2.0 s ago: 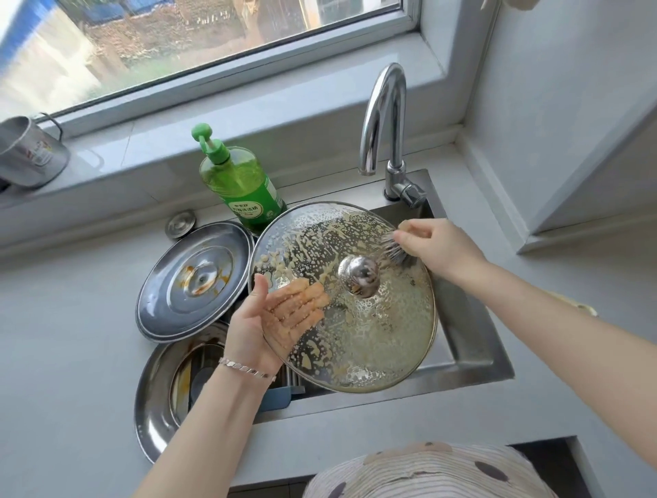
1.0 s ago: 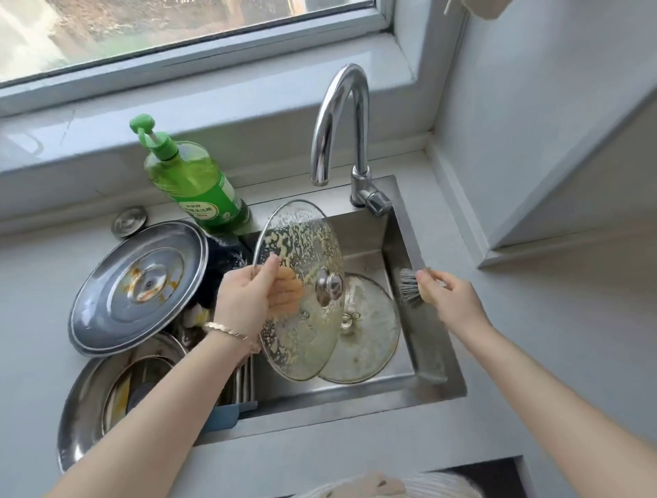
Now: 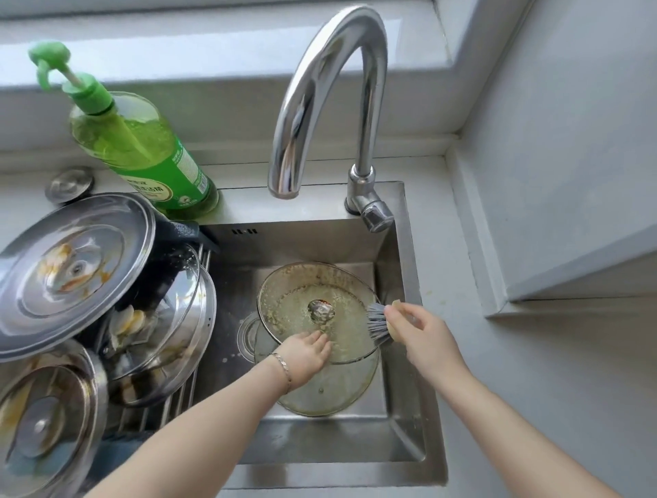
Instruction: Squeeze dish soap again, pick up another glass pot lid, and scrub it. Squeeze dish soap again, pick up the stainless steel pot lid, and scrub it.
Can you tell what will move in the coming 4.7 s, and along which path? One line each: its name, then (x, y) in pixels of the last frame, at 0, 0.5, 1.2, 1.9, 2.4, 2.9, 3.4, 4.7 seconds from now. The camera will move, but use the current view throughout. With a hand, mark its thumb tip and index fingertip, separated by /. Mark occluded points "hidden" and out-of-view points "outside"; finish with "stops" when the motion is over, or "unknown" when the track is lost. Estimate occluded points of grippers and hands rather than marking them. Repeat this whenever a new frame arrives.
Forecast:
glass pot lid with metal knob: (319, 311) (314, 314) (227, 312) stops
long-handled dish brush: (384, 323) (362, 326) (124, 199) (114, 155) (95, 174) (42, 257) (32, 275) (220, 401)
stainless steel pot lid: (70, 272) (70, 272) (70, 272) (70, 272) (70, 272) (73, 273) (66, 274) (239, 315)
left hand: (310, 363)/(318, 346) (312, 344)/(322, 311) (72, 67)/(102, 49) (106, 63)/(140, 75) (85, 45)/(110, 23) outside (9, 336)/outside (115, 490)/(155, 386)
right hand: (385, 305)/(388, 300) (355, 312)/(356, 316) (128, 156)/(105, 199) (122, 118)/(102, 159) (102, 136)/(86, 180) (50, 223)/(54, 270) (41, 239)/(44, 287) (197, 432)/(221, 356)

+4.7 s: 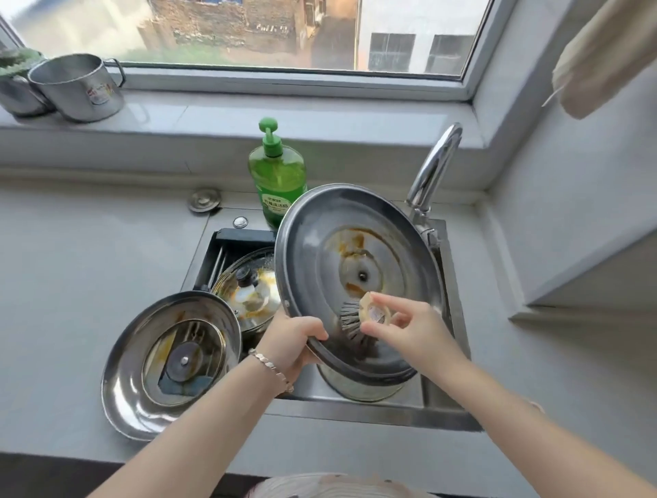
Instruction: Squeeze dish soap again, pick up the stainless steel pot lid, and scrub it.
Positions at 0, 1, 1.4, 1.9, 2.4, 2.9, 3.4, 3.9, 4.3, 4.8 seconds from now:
long-handled dish brush: (370, 313) (393, 318) (381, 328) (470, 318) (435, 326) (415, 289) (365, 313) (366, 320) (389, 318) (352, 336)
stainless steel pot lid: (360, 280) (345, 261) (335, 268) (348, 282) (361, 243) (344, 266) (357, 280) (356, 269) (343, 269) (328, 277)
left hand: (330, 339)/(331, 303) (313, 317)/(314, 287) (309, 317)/(307, 284) (293, 309)/(309, 299) (346, 295)/(355, 293) (324, 326)/(331, 318) (336, 340)/(346, 312) (335, 334)/(341, 302) (322, 330)/(319, 303) (319, 329)/(315, 311)
right hand: (361, 324)/(366, 292) (380, 323)/(387, 297) (373, 336)/(374, 307) (435, 302)/(445, 324) (395, 306)/(407, 315) (422, 301)/(421, 266) (379, 327)/(361, 299) (375, 331)/(357, 310) (401, 325)/(386, 306) (364, 348)/(345, 317)

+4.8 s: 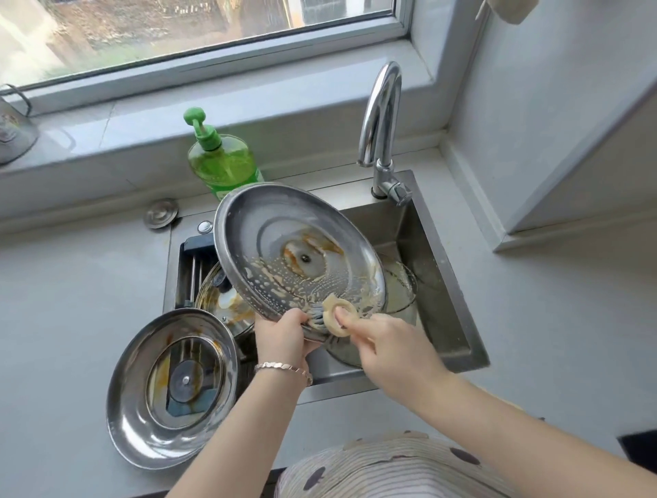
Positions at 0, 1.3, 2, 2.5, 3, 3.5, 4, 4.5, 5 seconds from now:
long-handled dish brush: (337, 315) (365, 301) (400, 294) (439, 280) (396, 329) (426, 257) (362, 309) (389, 279) (391, 279)
stainless steel pot lid: (302, 261) (320, 265) (314, 268) (318, 277) (324, 236) (299, 257) (327, 270) (351, 286) (350, 289)
left hand: (303, 317)/(295, 300) (289, 322)/(290, 288) (285, 326)/(287, 292) (276, 324)/(287, 305) (280, 270)/(291, 262) (299, 323)/(302, 318) (314, 333)/(312, 312) (337, 342)/(329, 313) (331, 346)/(325, 312)
right hand: (351, 324)/(325, 299) (384, 304)/(352, 289) (413, 297)/(389, 282) (430, 282)/(428, 278) (379, 272)/(389, 278) (437, 273)/(431, 240) (377, 319)/(352, 302) (399, 284)/(383, 272) (400, 287)/(385, 276)

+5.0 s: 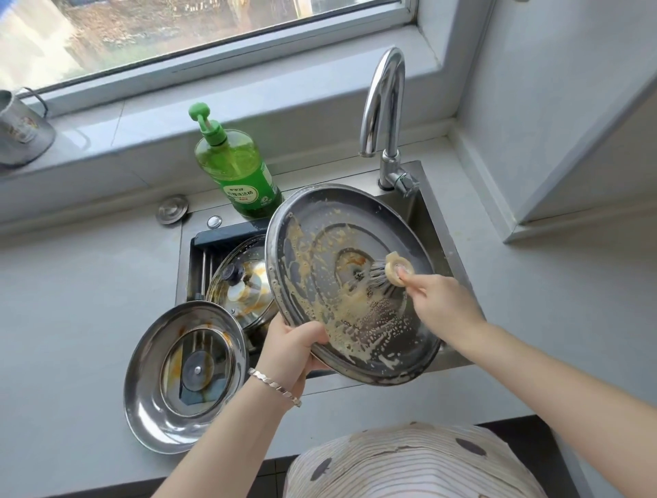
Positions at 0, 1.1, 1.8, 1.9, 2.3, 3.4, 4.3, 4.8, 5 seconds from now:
long-handled dish brush: (396, 270) (380, 277) (377, 292) (356, 315) (376, 277) (397, 289) (458, 269) (431, 276) (418, 272)
stainless steel pot lid: (353, 280) (351, 284) (316, 266) (317, 263) (321, 257) (313, 272) (343, 301) (321, 251) (311, 237)
left hand: (334, 337)/(329, 304) (325, 332)/(330, 300) (298, 322)/(296, 300) (296, 320)/(291, 296) (299, 316)/(294, 291) (286, 325)/(283, 296) (281, 337)/(295, 326) (255, 253)/(273, 252) (345, 301)/(355, 300)
right hand: (405, 278)/(390, 267) (393, 282)/(372, 267) (389, 296)/(366, 282) (373, 321)/(347, 306) (390, 285)/(370, 272) (411, 297)/(388, 279) (443, 272)/(443, 263) (395, 291)/(412, 287) (373, 285)/(387, 278)

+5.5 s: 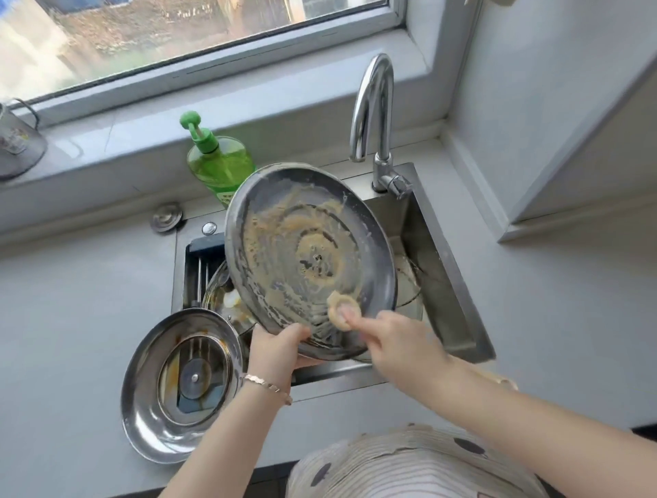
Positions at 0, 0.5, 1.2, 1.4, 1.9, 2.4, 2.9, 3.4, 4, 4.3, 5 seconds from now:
long-handled dish brush: (343, 311) (378, 279) (343, 314) (367, 311) (393, 294) (367, 294) (392, 281) (392, 243) (416, 248) (446, 265) (349, 200)
stainless steel pot lid: (312, 261) (326, 270) (312, 256) (304, 252) (305, 270) (327, 282) (336, 291) (349, 297) (332, 287) (327, 276) (321, 296)
left hand: (306, 332)/(308, 313) (311, 329)/(307, 317) (298, 318)/(296, 297) (288, 316)/(283, 296) (282, 325)/(272, 306) (287, 332)/(289, 306) (297, 336)/(296, 308) (307, 341)/(310, 310) (290, 330)/(295, 304) (291, 317)/(294, 304) (297, 261)/(285, 289)
right hand: (360, 324)/(335, 301) (388, 284)/(371, 274) (356, 327)/(334, 312) (382, 317)/(359, 304) (409, 298)/(385, 282) (385, 301)/(361, 287) (408, 291)/(386, 278) (409, 252)/(392, 238) (427, 259)/(417, 245) (431, 263)/(425, 276) (336, 209)/(346, 188)

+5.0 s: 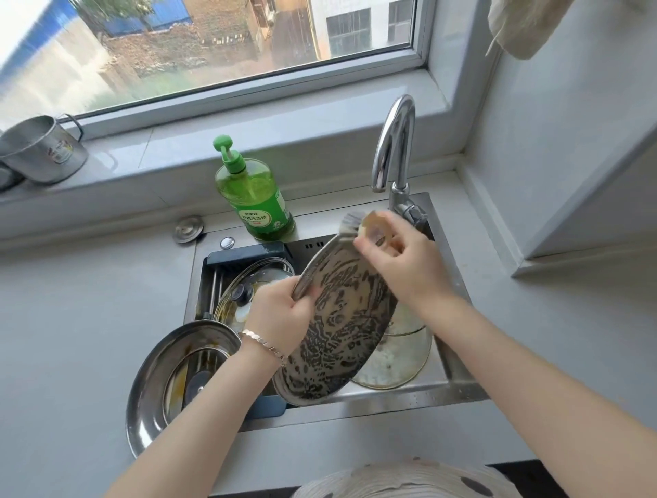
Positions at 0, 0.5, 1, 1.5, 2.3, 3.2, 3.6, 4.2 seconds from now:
long-handled dish brush: (368, 228) (418, 220) (431, 296) (481, 269) (407, 259) (389, 254) (448, 294) (488, 249)
stainless steel pot lid: (335, 318) (350, 311) (341, 289) (359, 294) (357, 318) (355, 332) (370, 294) (366, 314)
left hand: (314, 282)/(300, 309) (309, 295)/(295, 318) (285, 293)/(283, 311) (296, 321)/(289, 307) (348, 273)/(342, 295) (331, 293)/(326, 315) (320, 288)/(325, 283) (329, 287)/(324, 290)
right hand: (356, 236)/(365, 215) (411, 218)/(414, 216) (423, 284)/(431, 304) (433, 284)/(448, 273) (399, 257)/(410, 223) (379, 248)/(378, 242) (446, 277)/(449, 294) (445, 282)/(458, 258)

